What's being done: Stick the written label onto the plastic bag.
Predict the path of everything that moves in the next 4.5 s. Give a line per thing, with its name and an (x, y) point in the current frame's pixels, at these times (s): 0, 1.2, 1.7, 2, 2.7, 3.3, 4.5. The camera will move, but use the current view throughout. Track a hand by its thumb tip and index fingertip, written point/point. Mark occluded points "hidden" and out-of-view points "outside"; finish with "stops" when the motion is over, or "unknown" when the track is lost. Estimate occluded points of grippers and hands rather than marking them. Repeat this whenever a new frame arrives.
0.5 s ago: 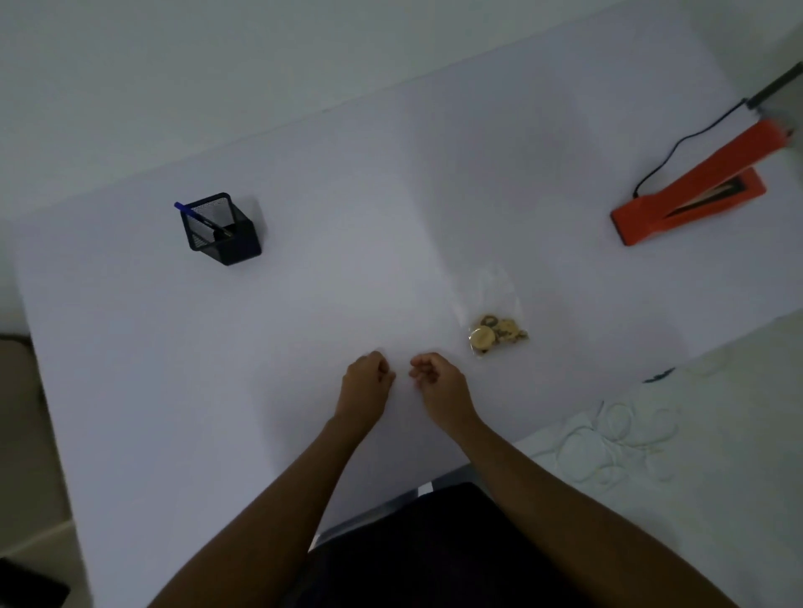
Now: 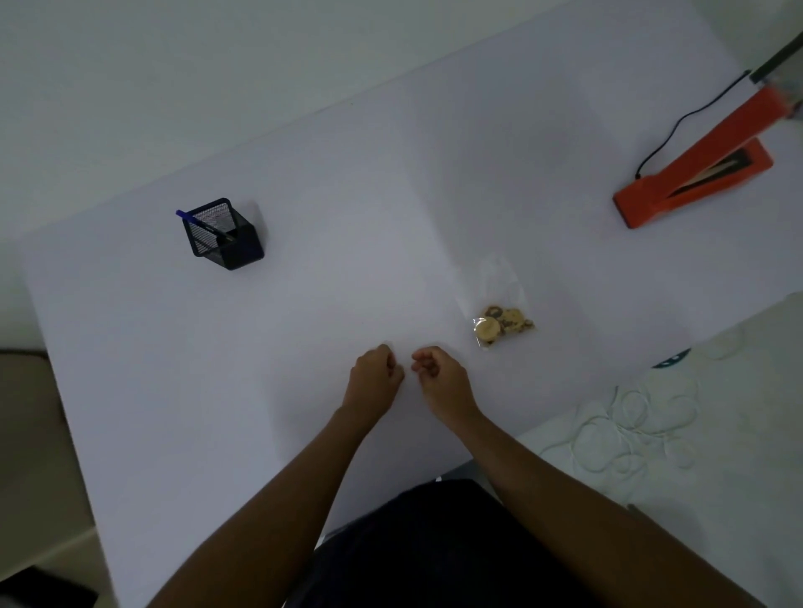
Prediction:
small white handwritten label: hidden (396, 345) (464, 288) (485, 279) (488, 292) (491, 288) (492, 285)
left hand: (396, 366)/(390, 371) (390, 342)/(395, 352) (442, 295)/(442, 285) (480, 277)/(479, 285) (477, 291)/(479, 302) (477, 286)/(478, 301) (476, 284)/(469, 295)
right hand: (428, 371)/(415, 359) (414, 333)/(396, 367) (471, 284)/(461, 288) (493, 277)/(485, 277) (495, 292)/(507, 298) (498, 286)/(515, 293) (496, 285)/(517, 286)

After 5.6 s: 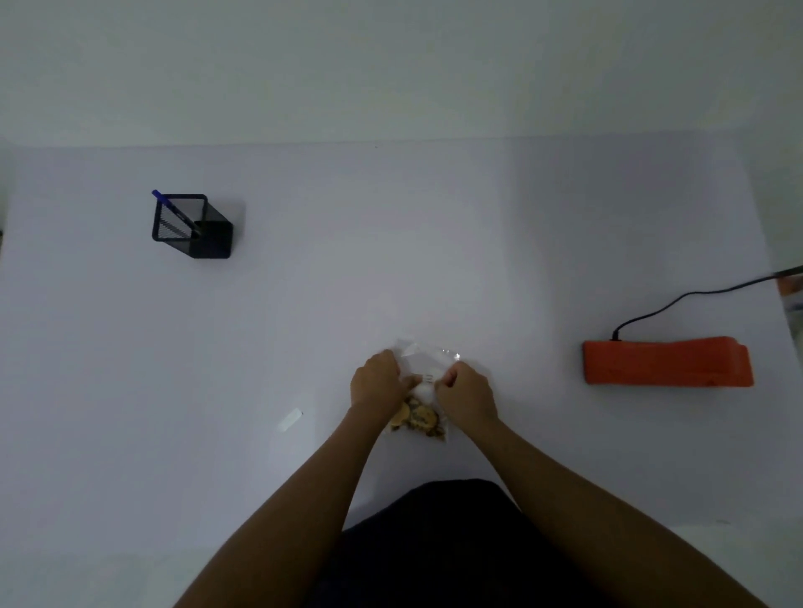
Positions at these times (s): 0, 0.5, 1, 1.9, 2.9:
small white handwritten label: (427, 379) (422, 378) (429, 376) (401, 256) (448, 277)
clear plastic bag with gold-colored pieces: (422, 400) (422, 400) (423, 391) (401, 273) (448, 295)
left hand: (422, 374)/(396, 372) (404, 373)/(393, 375) (397, 403)/(388, 401) (382, 302)/(369, 287) (651, 348)/(625, 350)
right hand: (437, 380)/(444, 386) (441, 378)/(451, 379) (444, 402)/(450, 401) (422, 293)/(435, 266) (720, 389)/(707, 384)

